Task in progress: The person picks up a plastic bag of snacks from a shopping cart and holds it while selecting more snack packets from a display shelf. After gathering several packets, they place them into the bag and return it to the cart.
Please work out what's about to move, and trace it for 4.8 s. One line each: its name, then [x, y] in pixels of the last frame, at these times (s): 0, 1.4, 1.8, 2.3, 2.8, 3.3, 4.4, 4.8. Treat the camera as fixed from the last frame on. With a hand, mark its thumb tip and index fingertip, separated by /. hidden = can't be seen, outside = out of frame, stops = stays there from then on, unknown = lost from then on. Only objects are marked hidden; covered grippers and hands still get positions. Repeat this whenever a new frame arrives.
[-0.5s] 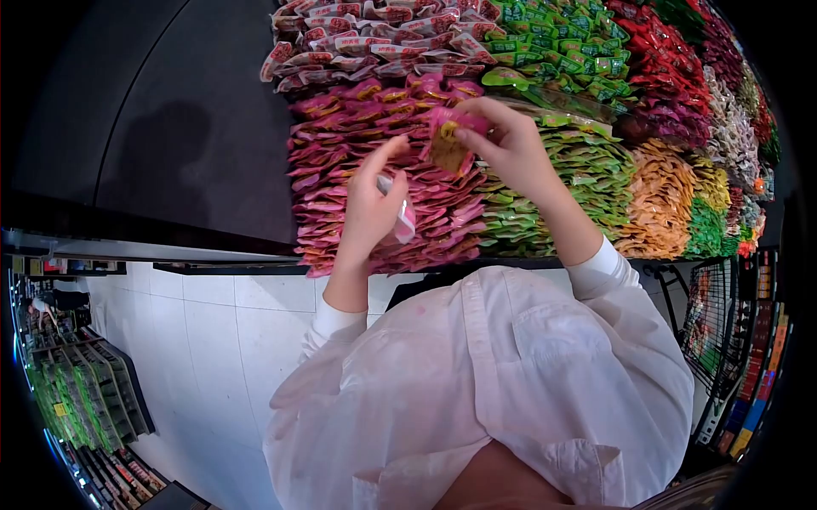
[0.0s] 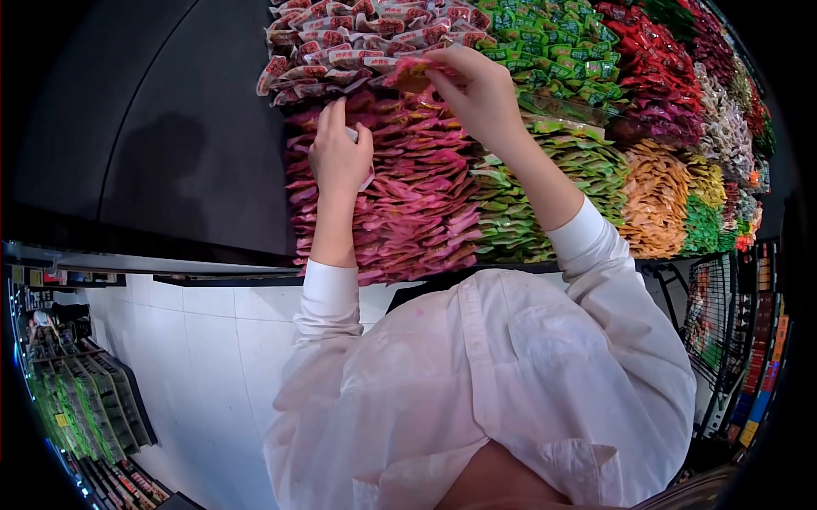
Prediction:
clear snack packet with white and purple label: [364, 166] [346, 168] [414, 149] [454, 196] [493, 214] [527, 175] [745, 222] [752, 225]
left hand: [358, 124]/[340, 96] [304, 124]/[323, 121] [401, 159]/[365, 126] [432, 182]/[438, 187] [487, 185]/[495, 186] [511, 171]/[514, 166] [746, 212]/[742, 214] [753, 233]/[751, 221]
right hand: [431, 73]/[426, 58] [367, 158]/[350, 109] [434, 126]/[428, 99] [486, 122]/[457, 169] [492, 190]/[476, 199] [531, 165]/[510, 169] [746, 228]/[743, 211] [754, 224]/[750, 216]

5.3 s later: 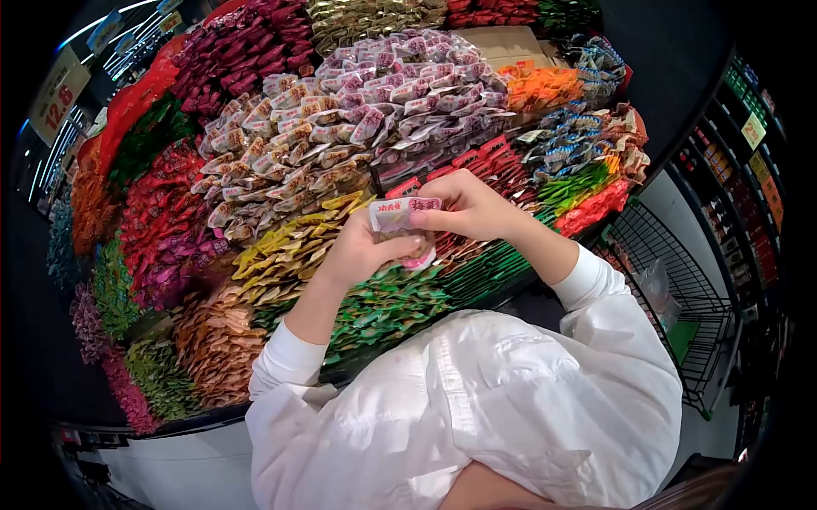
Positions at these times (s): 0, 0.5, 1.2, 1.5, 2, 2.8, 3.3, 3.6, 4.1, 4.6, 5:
clear snack packet with white and purple label: [406, 229] [424, 90] [392, 65] [390, 76] hidden hidden hidden hidden hidden hidden hidden
translucent plastic bag: [655, 288] [655, 288] [655, 288] [655, 288] [655, 288] [655, 288] [655, 288] [658, 282] [637, 288] [637, 285] [637, 280]
left hand: [415, 244]/[424, 215] [436, 114]/[431, 111] [392, 85]/[383, 81] [393, 78]/[382, 64] [390, 76]/[382, 66] [492, 234]/[492, 215] [582, 289]/[589, 269] [605, 265]/[607, 252] [643, 256]/[641, 257] [628, 266]/[627, 267] [639, 261]/[637, 265]
right hand: [415, 211]/[416, 220] [436, 65]/[441, 82] [405, 61]/[397, 60] [393, 72]/[382, 73] [437, 36]/[431, 34] [573, 205]/[567, 182] [654, 278]/[660, 259] [660, 266]/[663, 264] [634, 292]/[634, 285] [639, 282]/[636, 279] [645, 276]/[640, 274]

